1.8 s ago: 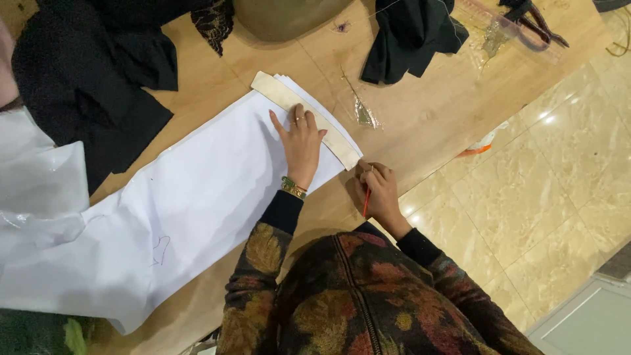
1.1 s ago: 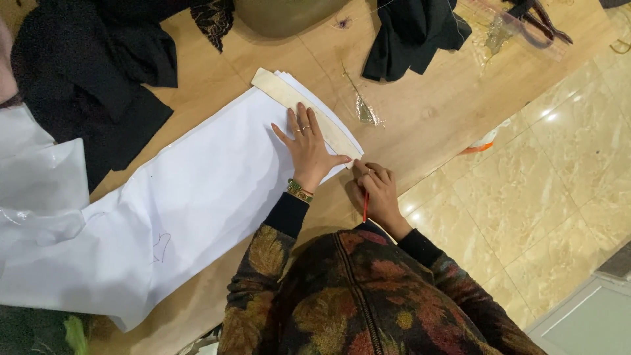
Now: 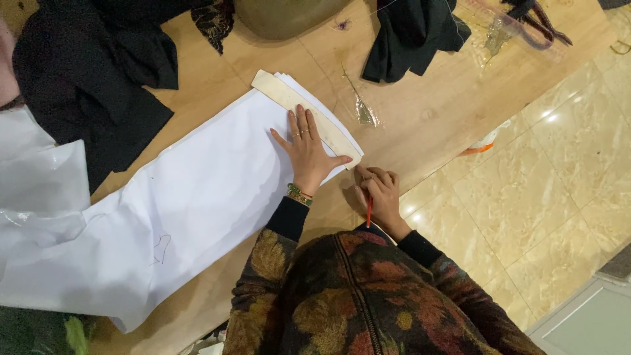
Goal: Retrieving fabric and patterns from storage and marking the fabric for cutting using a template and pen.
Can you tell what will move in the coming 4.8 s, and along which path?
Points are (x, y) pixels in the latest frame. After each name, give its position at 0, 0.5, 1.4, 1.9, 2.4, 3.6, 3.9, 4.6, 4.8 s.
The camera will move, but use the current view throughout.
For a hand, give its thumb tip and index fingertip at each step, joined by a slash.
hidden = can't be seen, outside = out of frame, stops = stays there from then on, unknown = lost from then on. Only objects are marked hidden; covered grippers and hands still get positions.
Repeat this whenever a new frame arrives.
red pen: (369, 207) (377, 183) (375, 180) (382, 196) (370, 202) (293, 69) (290, 70) (323, 97) (340, 114)
left hand: (352, 159)/(307, 110) (354, 158)/(307, 111) (353, 157)/(307, 110) (353, 157)/(307, 111) (342, 144)/(301, 106) (334, 137)/(283, 92) (322, 130)/(283, 91) (311, 142)/(283, 93) (314, 141)/(283, 92)
right hand: (354, 185)/(363, 189) (359, 163)/(367, 160) (361, 161)/(365, 162) (374, 171)/(372, 169) (353, 179)/(360, 181) (287, 68)/(282, 70) (283, 70)/(281, 72) (317, 100)/(316, 100) (334, 115)/(333, 116)

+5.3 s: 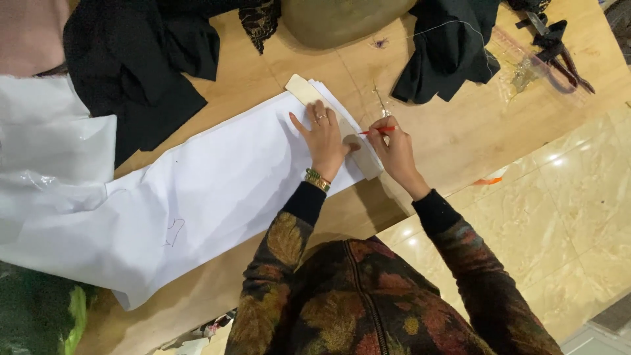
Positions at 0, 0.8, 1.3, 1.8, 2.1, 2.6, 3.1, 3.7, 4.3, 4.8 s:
red pen: (378, 130) (346, 97) (389, 154) (388, 148) (388, 149) (388, 165) (379, 169) (378, 164) (326, 114) (310, 104)
left hand: (356, 147)/(328, 112) (362, 157)/(343, 130) (371, 167)/(345, 131) (360, 164)/(345, 131) (359, 168)/(346, 131) (356, 165)/(345, 130) (333, 125)/(318, 103) (320, 113)/(312, 102) (316, 113)/(314, 100) (317, 96)/(319, 97)
right hand: (373, 130)/(373, 127) (338, 99)/(339, 98) (382, 155)/(383, 152) (382, 152)/(383, 151) (380, 151)/(380, 149) (378, 166)/(373, 160) (370, 173)/(370, 171) (370, 169)/(369, 168) (334, 115)/(330, 113) (305, 103)/(300, 97)

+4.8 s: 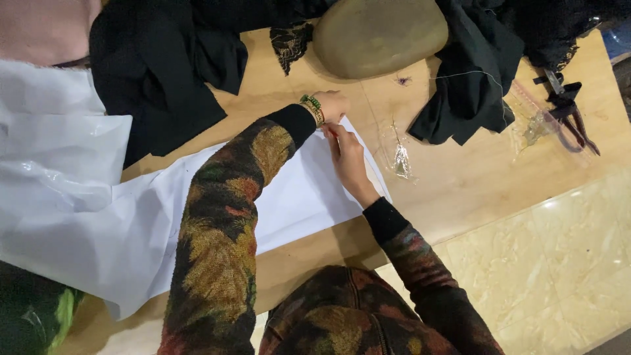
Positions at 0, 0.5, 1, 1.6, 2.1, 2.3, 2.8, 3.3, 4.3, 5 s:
cream curved template strip: (345, 144) (344, 145) (348, 147) (355, 153) stops
red pen: (333, 136) (331, 137) (351, 159) (367, 181) (373, 189) (373, 189) (373, 188) (373, 189) (389, 218) (377, 197)
left hand: (336, 122)/(337, 123) (332, 124)/(334, 126) (337, 142)/(335, 123) (352, 159)/(343, 126) (353, 162)/(338, 130) (353, 162)/(354, 144) (366, 168)/(366, 156) (364, 179)/(361, 157) (371, 190)/(359, 157) (368, 164)/(359, 158)
right hand: (329, 134)/(325, 129) (327, 136)/(325, 134) (353, 162)/(352, 161) (372, 185)/(370, 184) (378, 193)/(376, 193) (378, 192)/(376, 192) (378, 192)/(376, 192) (380, 193)/(377, 194) (395, 220)/(394, 221) (375, 199)/(370, 190)

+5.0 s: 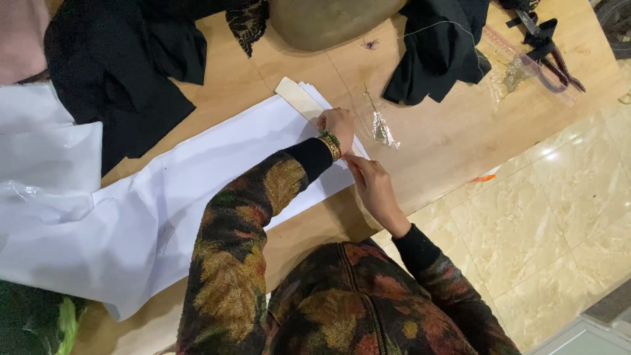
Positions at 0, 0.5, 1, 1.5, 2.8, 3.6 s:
cream curved template strip: (329, 125) (329, 125) (327, 123) (325, 118) (324, 118) (398, 92)
red pen: (353, 165) (353, 163) (357, 172) (363, 175) (404, 164) (500, 109)
left hand: (346, 135)/(336, 131) (342, 128)/(336, 132) (356, 163)/(335, 131) (360, 171)/(336, 132) (354, 180)/(342, 162) (404, 181)/(396, 175)
right hand: (351, 166)/(346, 159) (352, 166)/(347, 160) (362, 177)/(360, 173) (368, 180)/(364, 177) (350, 164)/(365, 148) (460, 103)/(460, 108)

